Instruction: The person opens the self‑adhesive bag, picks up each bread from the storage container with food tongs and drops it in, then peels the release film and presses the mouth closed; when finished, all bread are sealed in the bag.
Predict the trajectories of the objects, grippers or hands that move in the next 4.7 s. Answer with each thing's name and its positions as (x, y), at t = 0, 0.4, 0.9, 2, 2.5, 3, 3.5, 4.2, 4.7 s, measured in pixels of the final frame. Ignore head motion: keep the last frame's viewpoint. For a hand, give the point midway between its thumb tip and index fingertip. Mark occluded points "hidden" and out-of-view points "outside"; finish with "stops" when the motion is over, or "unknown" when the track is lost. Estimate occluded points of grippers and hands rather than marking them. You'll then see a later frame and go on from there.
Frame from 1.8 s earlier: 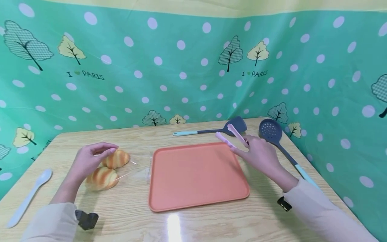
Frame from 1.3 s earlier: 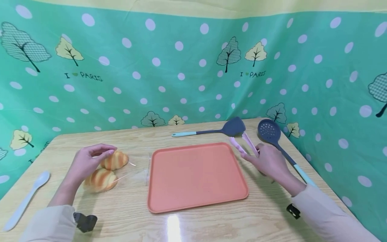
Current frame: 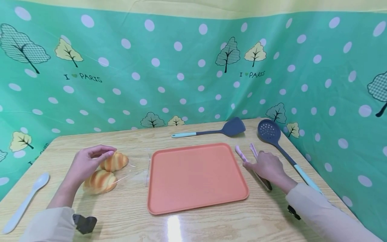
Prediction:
left hand: (109, 153) (109, 152) (109, 153) (110, 152) (110, 152) (111, 151) (111, 152) (122, 140) (131, 150)
right hand: (251, 166) (251, 161) (236, 147) (169, 158) (145, 166) (132, 174) (128, 181) (129, 190) (128, 191)

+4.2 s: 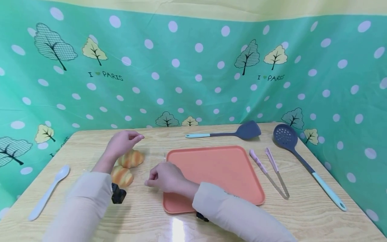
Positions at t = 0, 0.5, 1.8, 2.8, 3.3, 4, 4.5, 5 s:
clear plastic bag with two bread rolls: (129, 168) (134, 166) (135, 165) (127, 164) (128, 164) (134, 156) stops
left hand: (140, 138) (147, 148) (142, 149) (128, 138) (119, 133) (112, 136) (103, 141) (102, 143)
right hand: (146, 187) (146, 188) (141, 185) (146, 171) (154, 156) (156, 136) (157, 125) (156, 132)

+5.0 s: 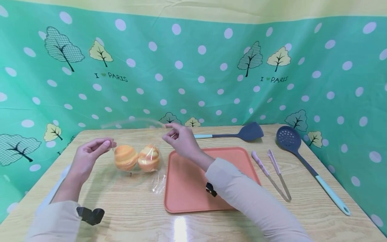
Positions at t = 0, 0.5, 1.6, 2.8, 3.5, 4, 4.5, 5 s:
clear plastic bag with two bread rolls: (138, 154) (139, 154) (133, 148) (133, 161) (135, 159) (136, 159) (139, 162) (142, 163)
left hand: (107, 142) (114, 138) (97, 126) (99, 144) (111, 131) (120, 130) (127, 132) (130, 131)
right hand: (159, 132) (159, 135) (156, 131) (158, 145) (163, 140) (148, 125) (125, 129) (128, 126)

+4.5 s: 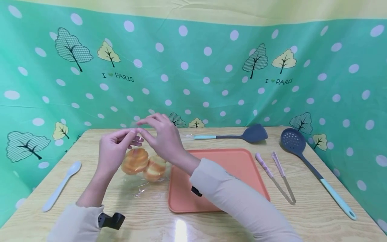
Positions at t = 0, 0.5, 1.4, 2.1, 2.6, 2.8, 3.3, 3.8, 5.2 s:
thin clear release film strip: hidden hidden hidden hidden hidden hidden (163, 124) (167, 123) (204, 127)
left hand: (134, 132) (137, 130) (141, 130) (143, 131) (144, 133) (145, 133) (136, 131) (125, 132) (116, 130)
right hand: (133, 128) (136, 126) (138, 124) (144, 123) (147, 124) (148, 123) (167, 118) (177, 117) (222, 121)

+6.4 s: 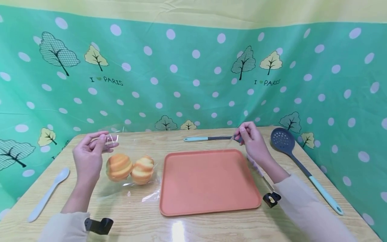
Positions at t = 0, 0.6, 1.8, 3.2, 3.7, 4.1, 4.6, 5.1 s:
thin clear release film strip: (230, 142) hidden (174, 235) (196, 226) stops
left hand: (103, 133) (105, 132) (106, 131) (106, 131) (106, 131) (102, 131) (90, 135) (93, 142)
right hand: (239, 128) (218, 162) (169, 233) (176, 167) (161, 139) (155, 138) (154, 137) (157, 138)

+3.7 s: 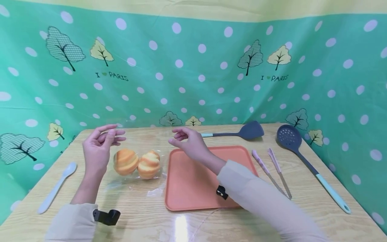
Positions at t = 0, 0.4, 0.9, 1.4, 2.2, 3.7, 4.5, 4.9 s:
left hand: (112, 127) (108, 127) (96, 130) (99, 137) (100, 137) (100, 142) (101, 133) (104, 132)

